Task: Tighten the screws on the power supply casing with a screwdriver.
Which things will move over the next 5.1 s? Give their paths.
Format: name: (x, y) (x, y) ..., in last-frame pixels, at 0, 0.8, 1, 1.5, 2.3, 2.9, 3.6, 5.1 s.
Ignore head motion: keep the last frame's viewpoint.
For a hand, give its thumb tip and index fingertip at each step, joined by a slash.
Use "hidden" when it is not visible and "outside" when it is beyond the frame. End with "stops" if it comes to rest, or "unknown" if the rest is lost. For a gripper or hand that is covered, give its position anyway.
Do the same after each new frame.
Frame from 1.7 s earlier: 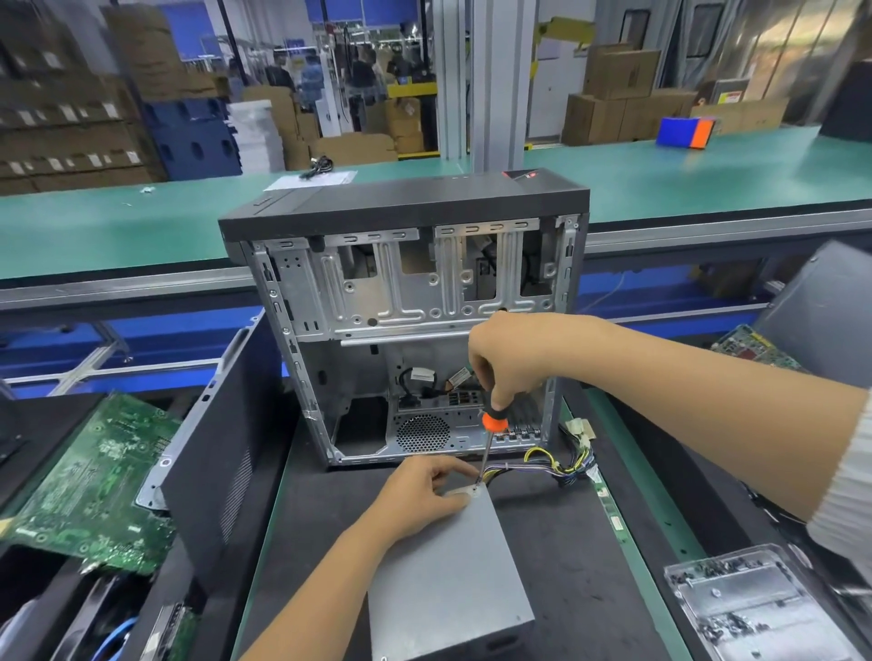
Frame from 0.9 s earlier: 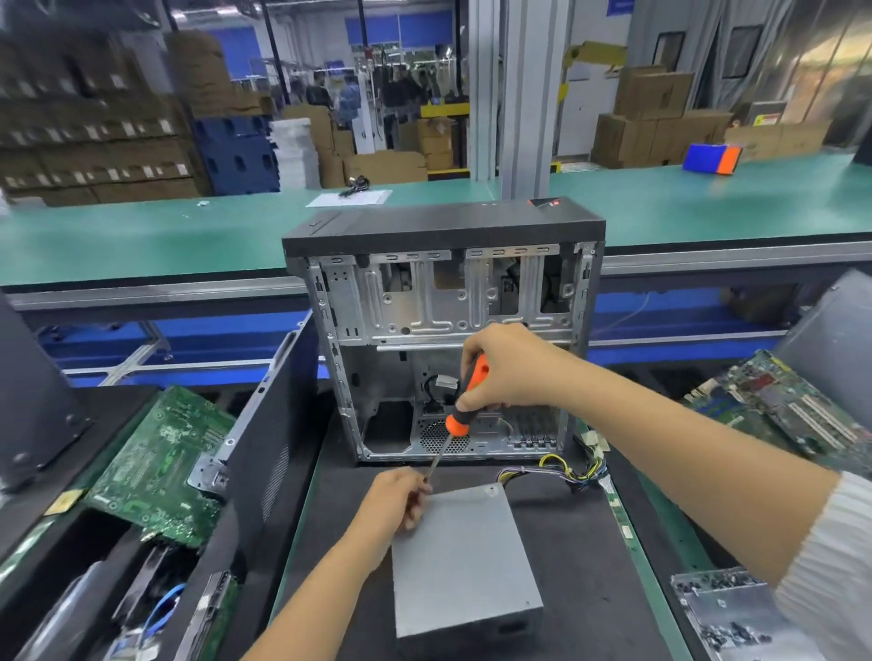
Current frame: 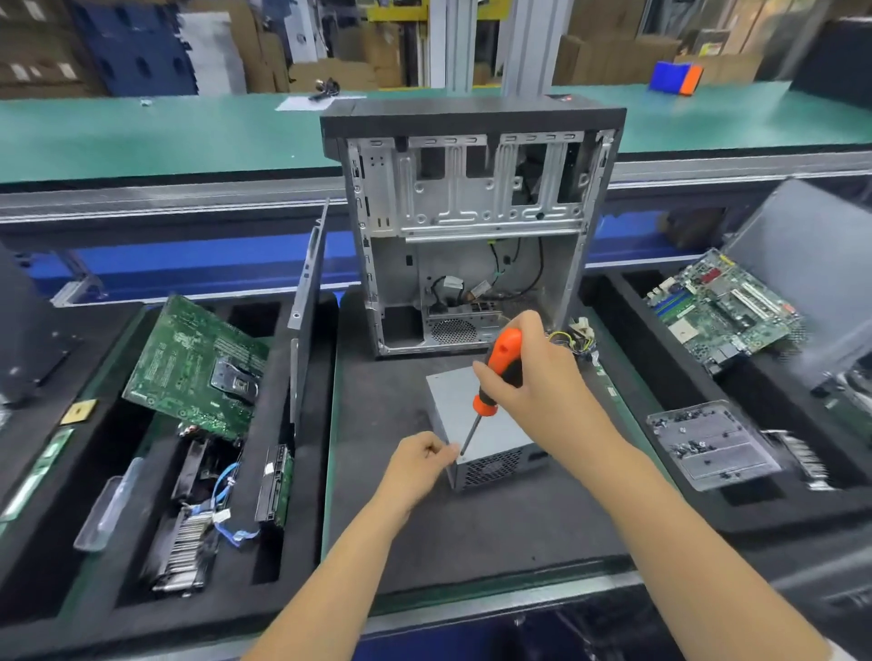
left hand: (458, 440)/(448, 461) (454, 449)/(457, 449) (456, 450)/(463, 443) (455, 452)/(468, 446) (484, 429)/(495, 421) (489, 412)/(496, 416) (486, 409)/(469, 420) (487, 409)/(472, 427)
right hand: (475, 364)/(503, 360) (486, 361)/(514, 356) (487, 359)/(516, 353) (473, 364)/(506, 360) (488, 392)/(464, 383) (511, 384)/(475, 382) (438, 357)/(505, 340) (475, 391)/(455, 335)

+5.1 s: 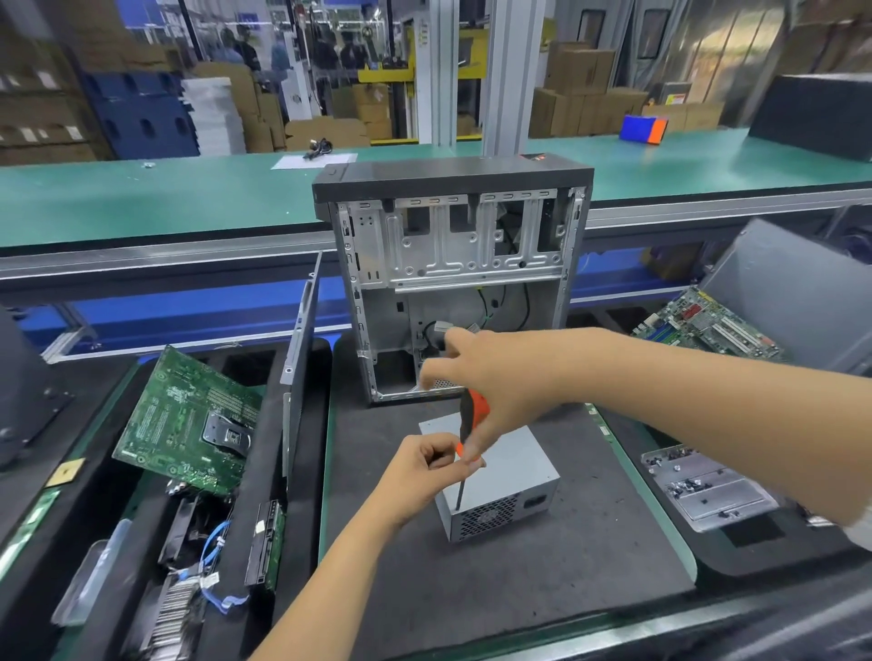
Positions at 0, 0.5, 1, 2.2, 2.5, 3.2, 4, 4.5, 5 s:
orange and black screwdriver: (467, 444) (470, 448) (473, 454) (466, 451) (467, 435) (532, 407) (582, 416) (581, 419) (568, 417)
left hand: (477, 459)/(463, 478) (481, 460)/(482, 466) (485, 463)/(478, 468) (479, 460)/(477, 466) (454, 488)/(456, 474) (469, 503)/(454, 504) (558, 458)/(561, 454) (556, 461)/(562, 458) (558, 457)/(566, 450)
right hand: (463, 444)/(442, 387) (433, 417)/(494, 391) (445, 407)/(474, 389) (449, 423)/(475, 401) (469, 410)/(465, 393) (523, 377)/(536, 362) (572, 388)/(595, 373) (570, 389)/(589, 373) (544, 384)/(557, 376)

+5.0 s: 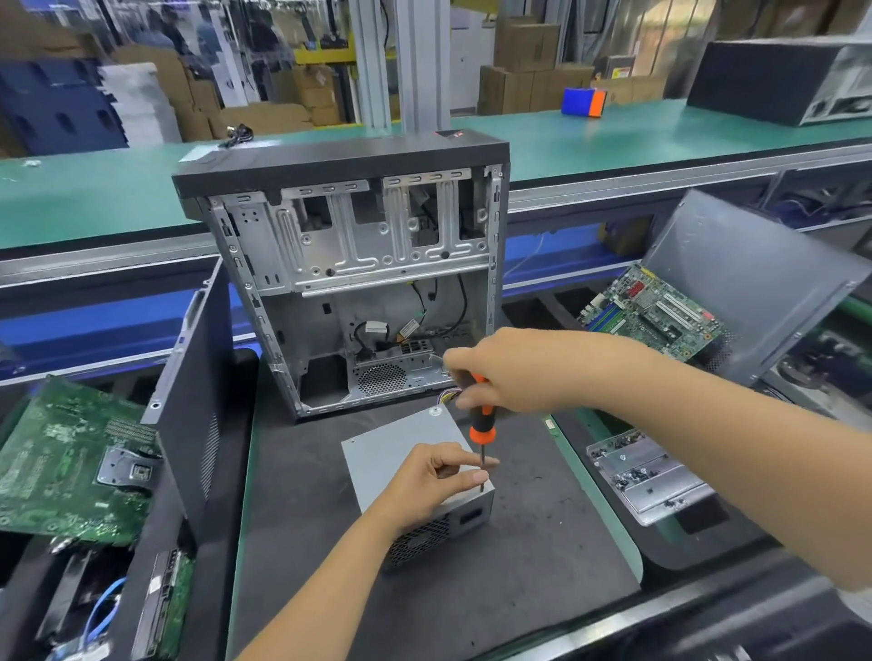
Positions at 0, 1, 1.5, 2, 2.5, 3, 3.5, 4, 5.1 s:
orange and black screwdriver: (482, 433) (489, 430) (494, 434) (504, 429) (490, 428) (492, 429) (499, 426) (494, 430) (479, 433)
left hand: (487, 469)/(496, 460) (508, 467)/(501, 481) (508, 453)/(516, 466) (512, 440)/(518, 450) (505, 435)/(512, 437) (514, 435)/(513, 435) (514, 437)/(512, 446) (512, 439)/(513, 445) (519, 457)/(510, 454)
right hand: (454, 398)/(468, 387) (462, 384)/(482, 361) (505, 393)/(477, 379) (512, 419)/(462, 385) (470, 421)/(458, 372) (450, 399)/(503, 360) (478, 381)/(493, 366) (495, 391)/(456, 380) (441, 389)/(463, 367)

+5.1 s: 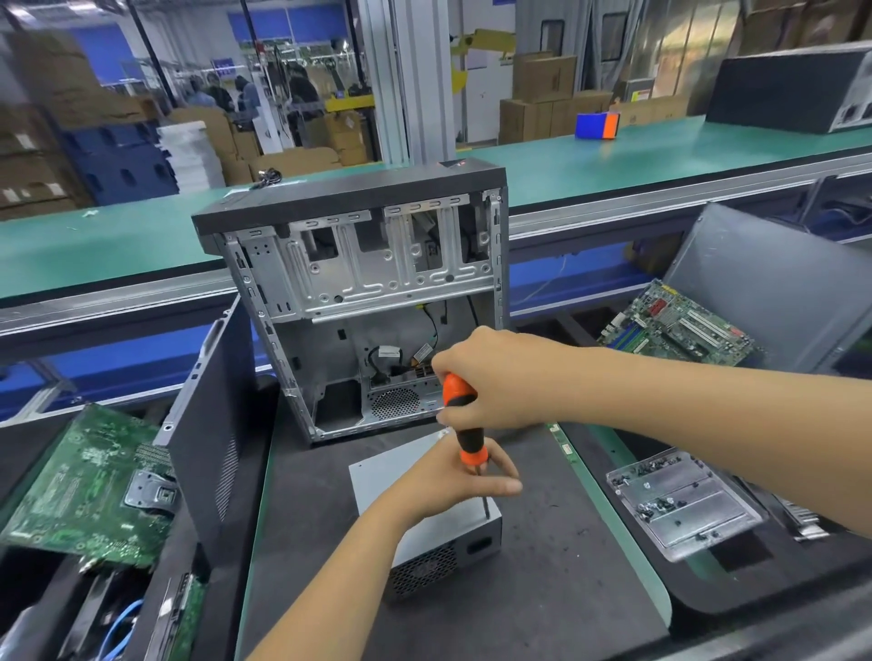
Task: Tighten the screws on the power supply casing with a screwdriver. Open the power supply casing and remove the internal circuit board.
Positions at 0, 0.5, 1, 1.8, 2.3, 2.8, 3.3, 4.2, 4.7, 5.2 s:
orange and black screwdriver: (473, 454) (478, 410) (457, 397) (514, 448) (522, 489) (528, 415) (476, 399) (506, 420) (524, 391) (520, 387)
grey metal power supply cover: (417, 493) (417, 493) (417, 493) (408, 483) (404, 483) (386, 415) (312, 396) (287, 439) (336, 465) (335, 479)
power supply unit with fan grille and circuit board: (444, 556) (444, 556) (444, 556) (444, 556) (444, 556) (444, 556) (444, 556) (414, 504) (442, 497) (451, 494)
left hand: (522, 481)/(513, 478) (484, 489)/(479, 505) (448, 468)/(452, 485) (367, 486)/(346, 533) (356, 482)/(369, 524) (339, 404)/(342, 456) (285, 422)/(265, 372) (234, 461)/(240, 489) (280, 480)/(269, 459) (294, 523)/(276, 534)
right hand: (433, 409)/(457, 387) (450, 353)/(479, 342) (434, 338)/(467, 332) (458, 410)/(475, 411) (445, 446)/(467, 461) (432, 380)/(466, 387) (388, 339)/(405, 365) (437, 448)/(434, 446) (483, 431)/(480, 433) (481, 420)/(477, 429)

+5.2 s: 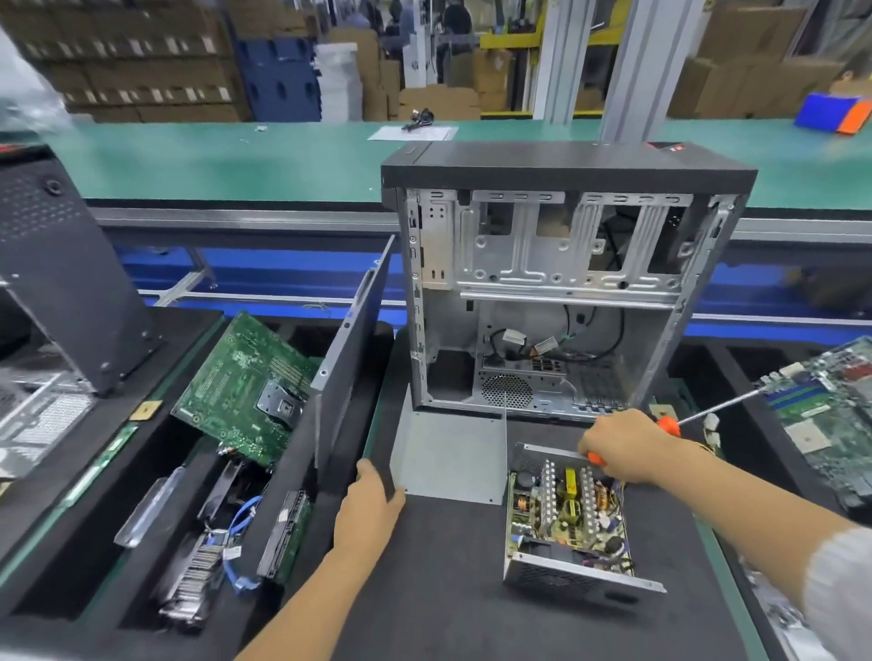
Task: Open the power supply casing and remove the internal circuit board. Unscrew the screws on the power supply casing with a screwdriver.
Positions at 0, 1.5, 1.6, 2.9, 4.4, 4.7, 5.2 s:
orange and black screwdriver: (668, 427) (703, 498) (716, 520) (675, 465) (635, 409) (632, 419) (627, 429)
power supply unit with fan grille and circuit board: (571, 523) (568, 542) (576, 542) (626, 552) (650, 540) (651, 543) (652, 549)
left hand: (396, 481)/(380, 486) (531, 571)/(532, 522) (546, 572)/(552, 532) (555, 442)/(563, 475) (562, 469)/(589, 466) (561, 472)/(590, 466) (564, 481)/(587, 465)
right hand: (609, 446)/(600, 454) (610, 513)/(601, 510) (611, 538)/(602, 534) (627, 483)/(673, 492) (645, 325)/(649, 328) (633, 338)/(642, 342) (602, 345)/(675, 364)

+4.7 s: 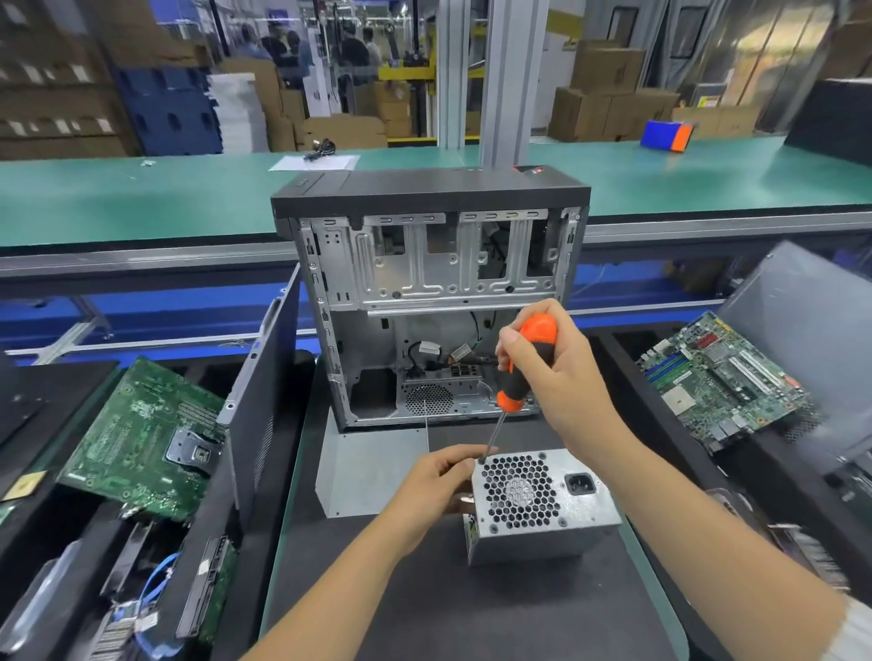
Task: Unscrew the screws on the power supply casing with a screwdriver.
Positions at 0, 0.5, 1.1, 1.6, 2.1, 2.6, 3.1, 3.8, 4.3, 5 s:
orange and black screwdriver: (510, 401) (505, 410) (499, 414) (493, 408) (490, 390) (474, 396) (482, 395) (492, 390) (495, 398) (491, 391)
right hand: (501, 332)/(510, 335) (479, 342)/(532, 350) (471, 347)/(513, 340) (474, 367)/(514, 368) (489, 374)/(483, 334) (461, 385)/(428, 335) (468, 374)/(483, 342) (488, 368)/(493, 342) (507, 401)/(520, 355) (489, 387)/(501, 325)

